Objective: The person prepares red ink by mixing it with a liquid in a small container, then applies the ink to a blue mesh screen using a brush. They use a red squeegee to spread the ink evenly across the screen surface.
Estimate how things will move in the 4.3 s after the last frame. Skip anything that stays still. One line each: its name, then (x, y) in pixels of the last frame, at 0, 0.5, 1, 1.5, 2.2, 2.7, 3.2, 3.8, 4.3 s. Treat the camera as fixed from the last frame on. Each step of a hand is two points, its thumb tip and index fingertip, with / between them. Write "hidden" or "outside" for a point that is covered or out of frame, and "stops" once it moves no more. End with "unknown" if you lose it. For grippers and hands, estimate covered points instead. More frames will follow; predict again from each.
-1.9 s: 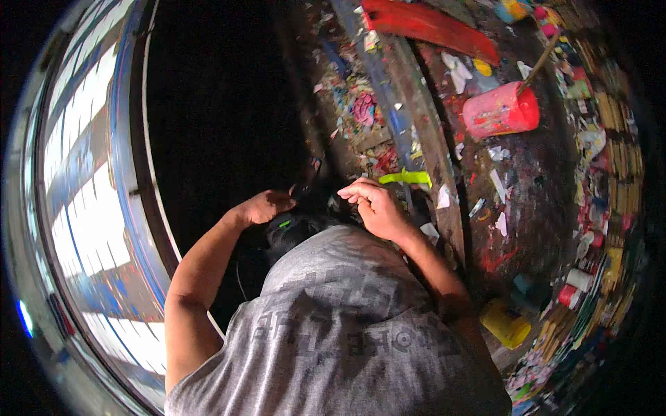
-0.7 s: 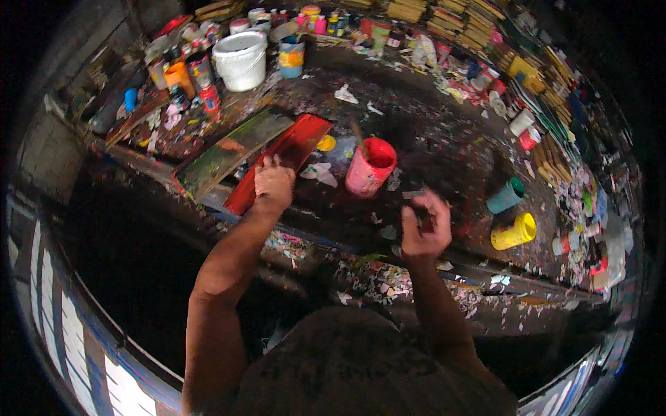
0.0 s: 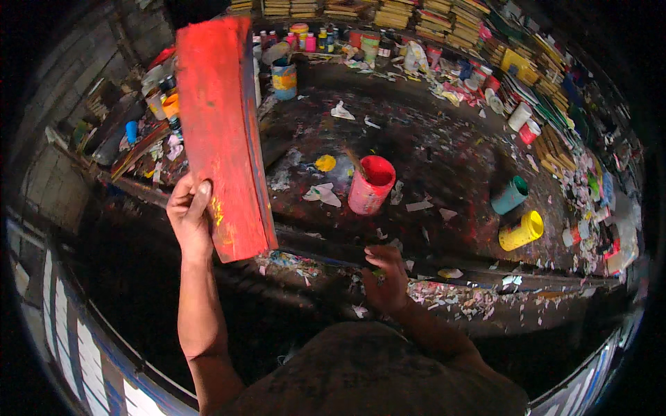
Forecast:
red squeegee: (224, 140) (486, 239) (553, 303) (524, 337) (563, 380) (564, 397) (573, 399) (574, 391) (576, 381)
red ink container: (371, 185) (371, 185) (371, 185) (358, 179) (469, 220) (554, 270) (583, 286) (596, 292) (606, 298)
wooden stirring stick: (356, 163) (356, 163) (356, 163) (331, 148) (503, 198) (590, 252) (608, 269) (617, 281) (623, 288)
left hand: (204, 183)/(205, 173) (449, 265)/(454, 260) (381, 234)/(377, 235) (379, 188)/(366, 153) (477, 240)/(477, 203) (544, 283)/(552, 259) (573, 296)/(580, 280) (588, 301)/(593, 288) (599, 304)/(605, 294)
right hand: (366, 268)/(367, 257) (462, 239)/(437, 221) (560, 304)/(557, 296) (533, 348)/(532, 336) (563, 395)/(566, 391) (562, 408)/(564, 405) (572, 409)/(570, 409) (574, 400)/(572, 400) (576, 388)/(575, 388)

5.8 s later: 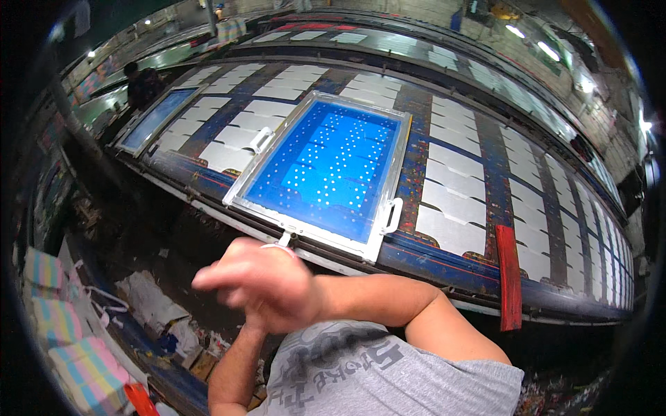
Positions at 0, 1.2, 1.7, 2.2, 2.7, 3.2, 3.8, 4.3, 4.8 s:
red ink container: (277, 250) (327, 251) (319, 248) (308, 253) (286, 260) (288, 252) (281, 205) (302, 191) (313, 198)
wooden stirring stick: hidden (281, 215) (258, 218) (241, 219) (216, 232) (227, 218) (334, 165) (339, 176) (357, 196)
left hand: (297, 285)/(270, 254) (329, 274)/(325, 225) (326, 274)/(320, 224) (308, 278)/(301, 228) (289, 283)/(279, 234) (292, 273)/(279, 222) (281, 225)/(272, 178) (293, 204)/(299, 165) (299, 202)/(314, 171)
right hand: (223, 307)/(205, 278) (341, 218)/(311, 227) (324, 238)/(301, 243) (297, 250)/(277, 249) (243, 270)/(234, 270) (267, 248)/(259, 256) (369, 163)/(375, 156) (383, 192)/(381, 183) (400, 221)/(398, 213)

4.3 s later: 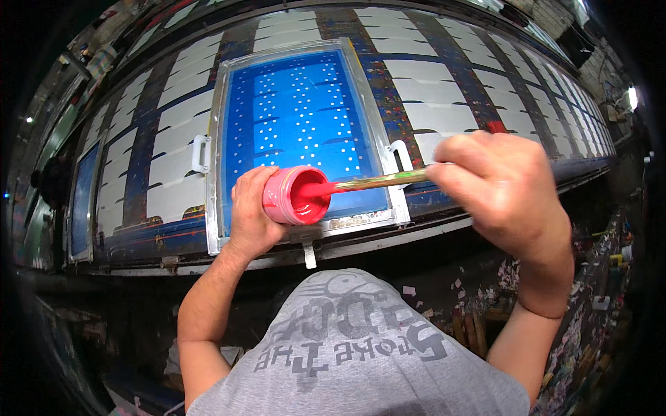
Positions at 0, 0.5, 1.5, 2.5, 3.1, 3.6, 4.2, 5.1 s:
red ink container: (297, 196) (315, 192) (378, 195) (497, 279) (585, 275) (601, 239) (608, 219) (621, 206)
wooden stirring stick: (380, 181) (420, 192) (490, 199) (564, 282) (619, 273) (625, 235) (626, 213) (632, 203)
left hand: (293, 213)/(277, 168) (296, 205)/(296, 163) (385, 225)/(358, 167) (470, 297)/(484, 236) (559, 292)/(574, 255) (584, 257)/(593, 231) (599, 229)/(603, 212) (612, 215)/(615, 205)
right hand: (453, 185)/(448, 174) (479, 208)/(476, 201) (511, 234)/(519, 215) (579, 295)/(589, 293) (595, 368)/(602, 360) (603, 286)/(609, 292) (596, 275)/(598, 281) (609, 229)/(611, 232)

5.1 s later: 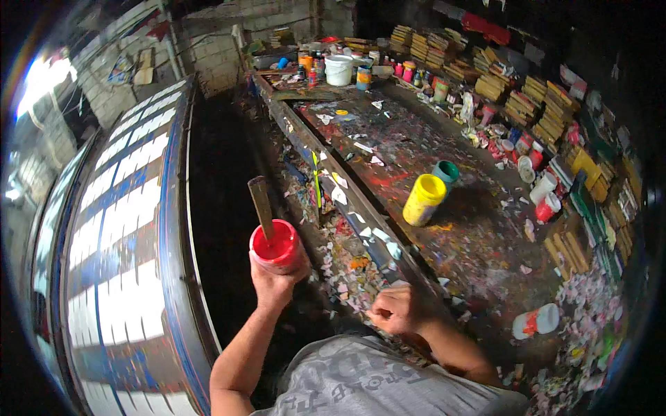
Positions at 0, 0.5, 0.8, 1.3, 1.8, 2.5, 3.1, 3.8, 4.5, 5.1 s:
red ink container: (278, 248) (279, 126) (307, 96) (349, 108) stops
wooden stirring stick: (262, 209) (281, 87) (309, 65) (351, 81) stops
white plastic bucket: (338, 71) (338, 71) (338, 71) (338, 71) (338, 71) (338, 71) (338, 71) (338, 71) (339, 66) (330, 51)
round white bucket lid: (338, 59) (338, 59) (338, 59) (338, 59) (338, 59) (347, 60) (354, 43) (387, 118) stops
left hand: (310, 269)/(272, 237) (292, 155)/(280, 131) (312, 108)/(316, 101) (354, 139)/(361, 121) (343, 130)/(351, 119) (342, 66)/(344, 63) (345, 49)/(347, 48) (354, 89)/(356, 91) (337, 65)/(336, 66) (340, 39)/(343, 39)
right hand: (369, 314)/(384, 314) (264, 225)/(267, 211) (231, 193)/(229, 192) (246, 157)/(244, 157) (262, 151)/(258, 152) (280, 127)/(282, 124) (284, 119)/(287, 115) (280, 118)/(283, 114) (279, 122)/(282, 117) (311, 112)/(312, 117)

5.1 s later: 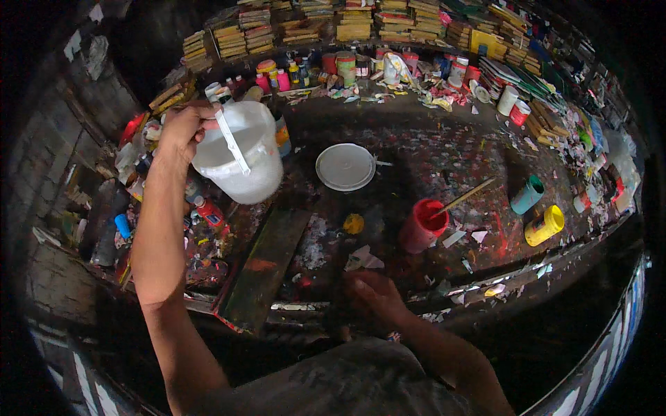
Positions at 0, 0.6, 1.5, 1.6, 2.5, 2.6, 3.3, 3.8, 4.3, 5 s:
wooden stirring stick: (465, 197) (465, 197) (465, 197) (465, 197) (475, 184) (484, 176) (495, 184) (497, 184) (491, 182) (488, 184)
white plastic bucket: (239, 153) (365, 237) (313, 234) (314, 226) (389, 178) (399, 169) (408, 157) (411, 154) (405, 153) (410, 150)
left hand: (212, 108)/(212, 104) (266, 207)/(252, 206) (257, 251)/(273, 229) (245, 248)/(263, 222) (291, 154)/(300, 136) (302, 143)/(311, 124) (316, 123)/(311, 100) (319, 122)/(308, 100) (312, 125)/(302, 104) (316, 120)/(306, 99)
right hand: (354, 283)/(345, 281) (381, 262)/(337, 242) (378, 260)/(332, 237) (366, 253)/(333, 234) (467, 160)/(468, 154) (477, 145)/(478, 139) (495, 148)/(496, 149) (496, 151)/(497, 148) (492, 150)/(492, 147) (485, 154)/(487, 151)

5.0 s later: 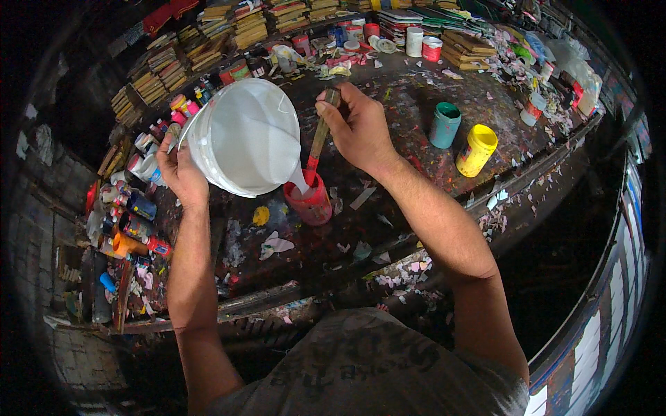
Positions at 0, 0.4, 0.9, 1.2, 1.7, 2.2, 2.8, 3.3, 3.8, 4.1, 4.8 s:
red ink container: (309, 200) (309, 200) (309, 200) (309, 200) (309, 200) (309, 200) (309, 200) (309, 200) (306, 196) (306, 195) (455, 259)
wooden stirring stick: (321, 135) (321, 136) (311, 128) (298, 136) (320, 162) (334, 165) (321, 162) (302, 156) (304, 167) (306, 170) (493, 253)
white plastic bucket: (245, 138) (245, 136) (246, 140) (244, 135) (213, 140) (148, 185) (171, 196) (164, 199) stops
left hand: (182, 146)/(172, 133) (182, 144)/(173, 134) (188, 154)/(181, 148) (198, 161)/(190, 159) (184, 178)/(186, 169) (145, 213)/(149, 206) (184, 219)/(180, 220) (166, 218)/(167, 213) (326, 224)/(312, 185) (330, 220)/(321, 186) (448, 279)/(458, 239)
right hand: (319, 106)/(324, 102) (321, 109)/(325, 104) (308, 99)/(307, 96) (289, 114)/(292, 109) (316, 149)/(315, 145) (334, 155)/(334, 153) (321, 138)/(323, 139) (311, 97)/(302, 118) (301, 120)/(294, 148) (310, 123)/(299, 153) (543, 241)/(495, 248)

